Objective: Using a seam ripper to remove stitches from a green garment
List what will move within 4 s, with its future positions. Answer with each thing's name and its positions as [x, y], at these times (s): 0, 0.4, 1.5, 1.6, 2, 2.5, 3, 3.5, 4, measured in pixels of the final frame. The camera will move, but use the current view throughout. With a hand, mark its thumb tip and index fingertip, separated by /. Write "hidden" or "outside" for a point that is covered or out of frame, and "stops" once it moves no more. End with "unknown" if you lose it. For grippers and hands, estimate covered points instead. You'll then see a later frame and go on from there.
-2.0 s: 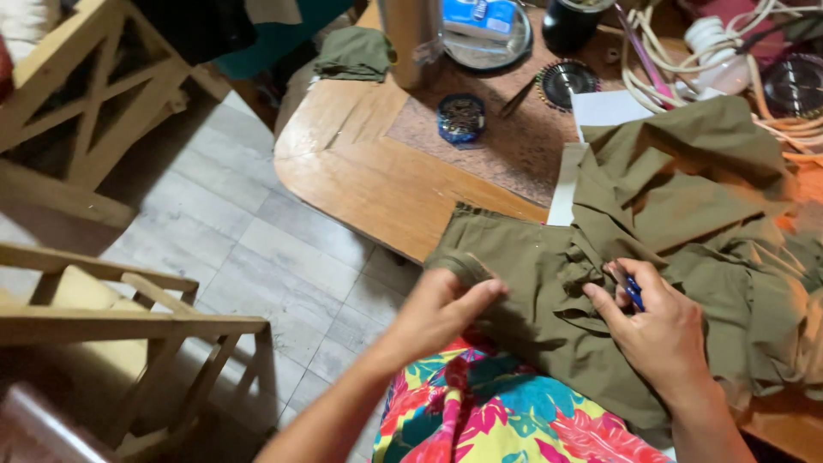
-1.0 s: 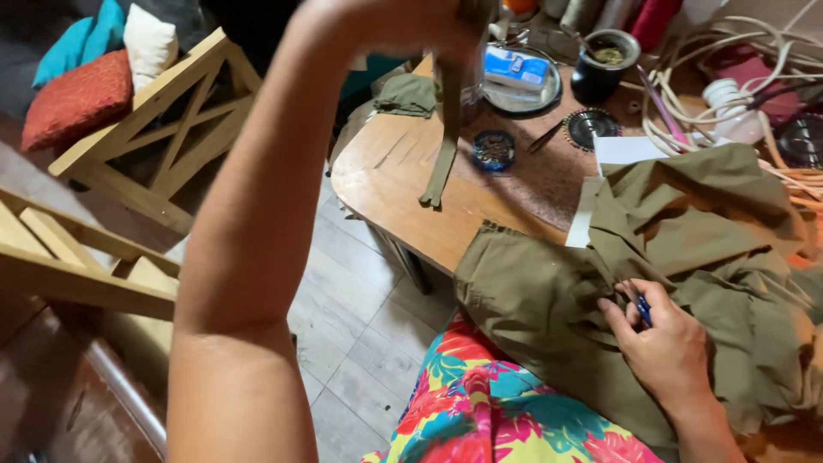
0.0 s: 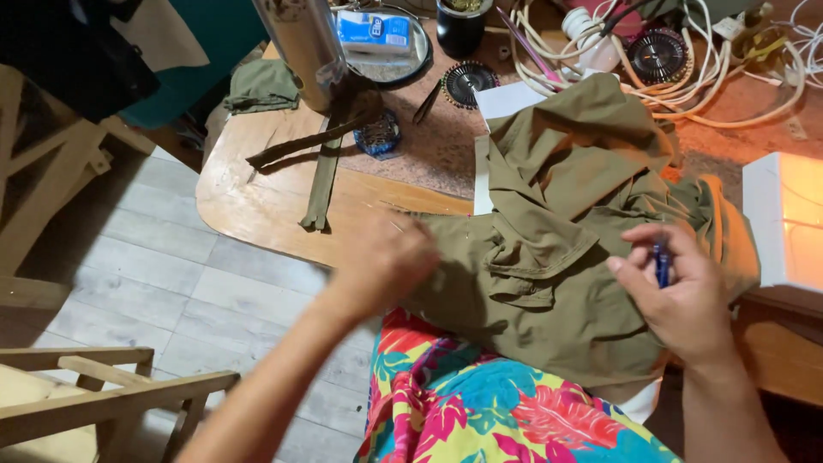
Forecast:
olive green garment piece with elastic cuff: [566, 180] [574, 180] [544, 179] [534, 253] [494, 303] [475, 301] [466, 310] [481, 293] [565, 242]
blue thread snips: [661, 261] [626, 260] hidden hidden [666, 270] [635, 311] [668, 299] [720, 279] hidden
left hand: [433, 251]/[425, 247] [527, 249]/[529, 243] [261, 228]/[238, 223] [268, 237]/[244, 235] [271, 244]/[251, 248] [279, 269]/[250, 273] [248, 281]/[243, 274] [237, 274]/[239, 259] [307, 238]/[313, 232]
right hand: [616, 260]/[627, 239] [600, 262]/[597, 243] unknown

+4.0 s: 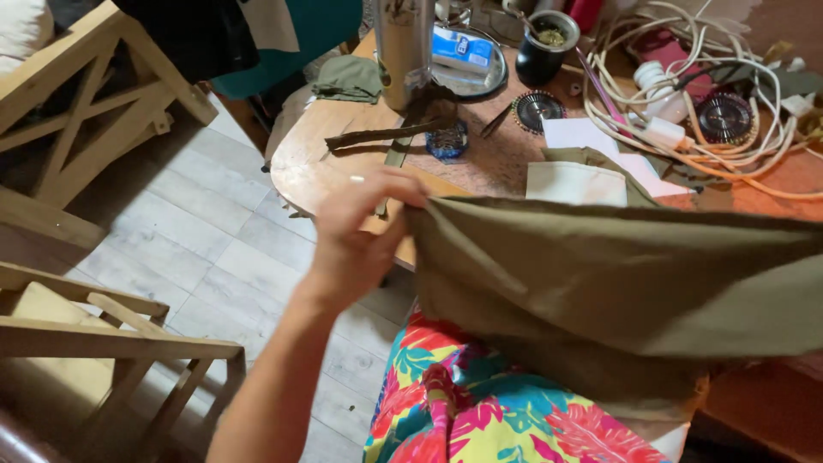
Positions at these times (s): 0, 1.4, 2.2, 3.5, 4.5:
olive green garment piece with elastic cuff: [617, 270] [598, 309] [576, 276] [610, 294] [564, 285]
blue thread snips: hidden [615, 223] [638, 321] [711, 316] [652, 304]
left hand: [405, 210]/[420, 204] [556, 218]/[551, 178] [435, 304]/[425, 297] [436, 314]/[433, 310] [411, 295]/[400, 287]
right hand: [773, 236]/[766, 230] [572, 228]/[571, 221] [586, 331]/[592, 321] [665, 289]/[676, 287] [593, 285]/[613, 286]

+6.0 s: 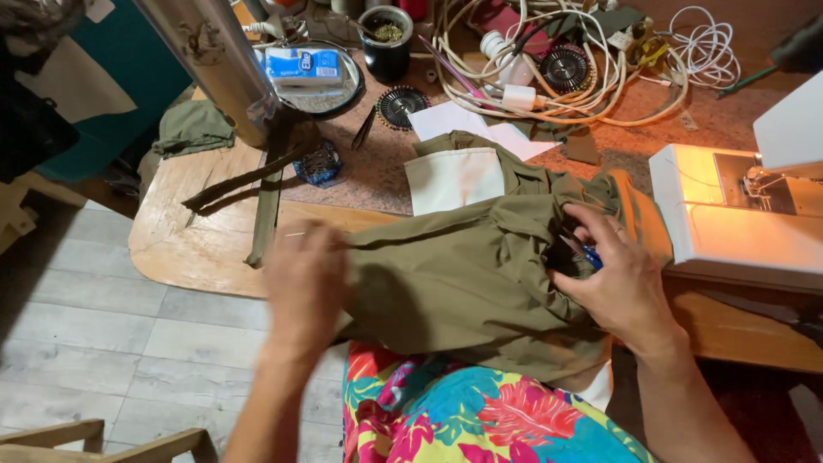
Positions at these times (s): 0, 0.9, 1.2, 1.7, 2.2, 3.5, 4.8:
olive green garment piece with elastic cuff: [450, 283] [412, 285] [430, 277] [432, 277] [432, 280] [475, 277] [476, 289]
blue thread snips: [586, 255] [562, 261] [642, 241] [674, 246] [692, 252] [672, 260] [670, 272]
left hand: [342, 251]/[342, 236] [490, 219]/[495, 213] [517, 241]/[511, 240] [523, 239]/[523, 241] [515, 232]/[516, 237] [526, 168]/[525, 176] [538, 196]/[536, 214]
right hand: [557, 275]/[568, 212] [509, 270]/[517, 252] [595, 243]/[607, 229] [627, 277]/[624, 242] [648, 254]/[643, 241] [614, 280]/[629, 232] [616, 286]/[625, 266]

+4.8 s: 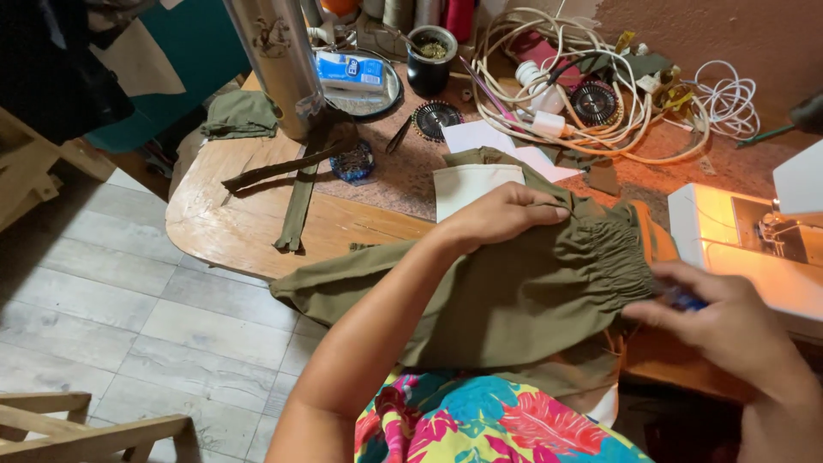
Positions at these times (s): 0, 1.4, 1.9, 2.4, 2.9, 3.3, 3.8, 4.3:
olive green garment piece with elastic cuff: [495, 296] [478, 294] [468, 280] [409, 266] [458, 232] [530, 238] [520, 239] [520, 238]
blue thread snips: [684, 300] [631, 210] [646, 198] [659, 256] [671, 310] [687, 317] [669, 311] [655, 306]
left hand: [566, 213]/[563, 230] [336, 282]/[330, 275] [287, 255]/[286, 251] [7, 174]/[13, 173] [384, 44]/[366, 62] [519, 45]/[509, 49] [502, 366]/[508, 369] [549, 362]/[555, 327]
right hand: [631, 308]/[640, 291] [597, 219]/[588, 204] [614, 207]/[616, 188] [740, 253]/[739, 240] [639, 300]/[641, 301] [659, 308]/[662, 310] [648, 299]/[648, 302] [633, 291]/[633, 293]

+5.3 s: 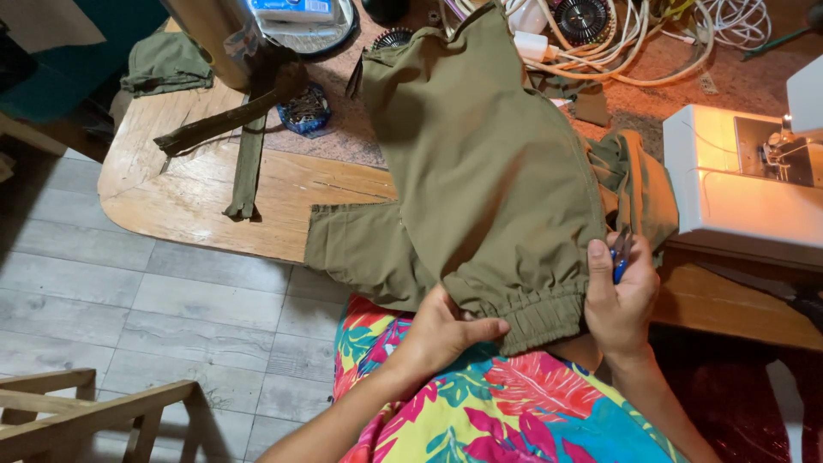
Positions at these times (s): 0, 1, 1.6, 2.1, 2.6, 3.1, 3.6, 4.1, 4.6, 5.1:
olive green garment piece with elastic cuff: [482, 180] [483, 185] [486, 194] [489, 192] [423, 140] [410, 149] [408, 145] [375, 164] [379, 174] [396, 173]
blue thread snips: [620, 260] [634, 257] [646, 271] [665, 262] [443, 193] [502, 192] [464, 265] [574, 253] [476, 249] [532, 266]
left hand: [514, 329]/[500, 292] [472, 310]/[460, 297] [446, 283]/[442, 273] [418, 283]/[416, 331] [412, 288]/[395, 239] [378, 270]/[379, 253] [396, 281]/[381, 283] [289, 265]/[274, 273] [393, 297]/[373, 309] [333, 277]/[317, 277]
right hand: [606, 242]/[607, 248] [608, 249]/[614, 252] [633, 269]/[629, 259] [636, 265]/[630, 264] [420, 192]/[413, 199] [467, 199]/[475, 164] [436, 288]/[443, 261] [545, 251]/[539, 248] [474, 266]/[462, 229] [531, 277]/[520, 260]

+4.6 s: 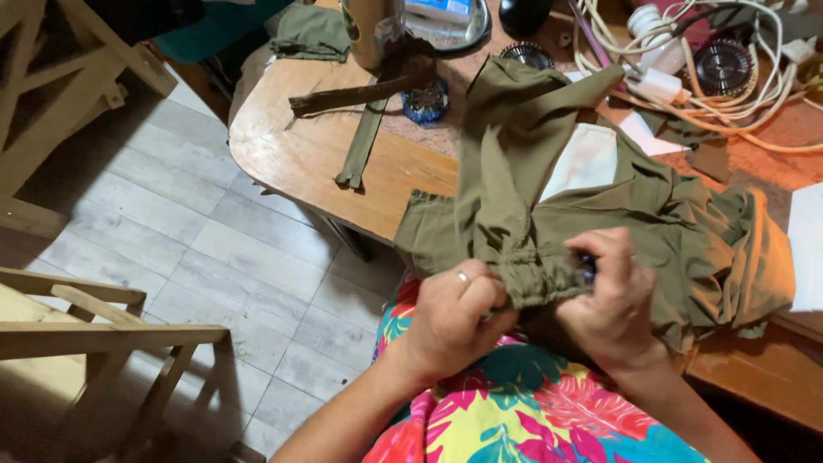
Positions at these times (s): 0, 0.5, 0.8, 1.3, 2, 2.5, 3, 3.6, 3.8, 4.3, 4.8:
olive green garment piece with elastic cuff: [514, 174] [515, 177] [519, 180] [520, 167] [520, 155] [523, 153] [521, 152] stops
blue thread snips: [586, 268] [631, 299] [601, 305] [579, 319] [566, 316] [606, 303] [616, 282] [591, 299] [574, 308] [565, 307] [562, 306]
left hand: [503, 291]/[485, 298] [426, 261]/[416, 257] [448, 273]/[438, 270] [490, 302]/[507, 319] [523, 238]/[535, 247] [543, 256]/[534, 268] [546, 249]/[534, 256] [545, 239]/[534, 229] [541, 237]/[527, 243] stops
right hand: [576, 283]/[580, 244] [625, 310]/[620, 290] [599, 307]/[594, 294] [554, 309]/[561, 301] [560, 307]/[553, 297] [578, 294]/[576, 285] [638, 262]/[584, 266] [609, 264]/[566, 275] [590, 272]/[551, 285] [576, 271]/[542, 292] [573, 271]/[540, 289]

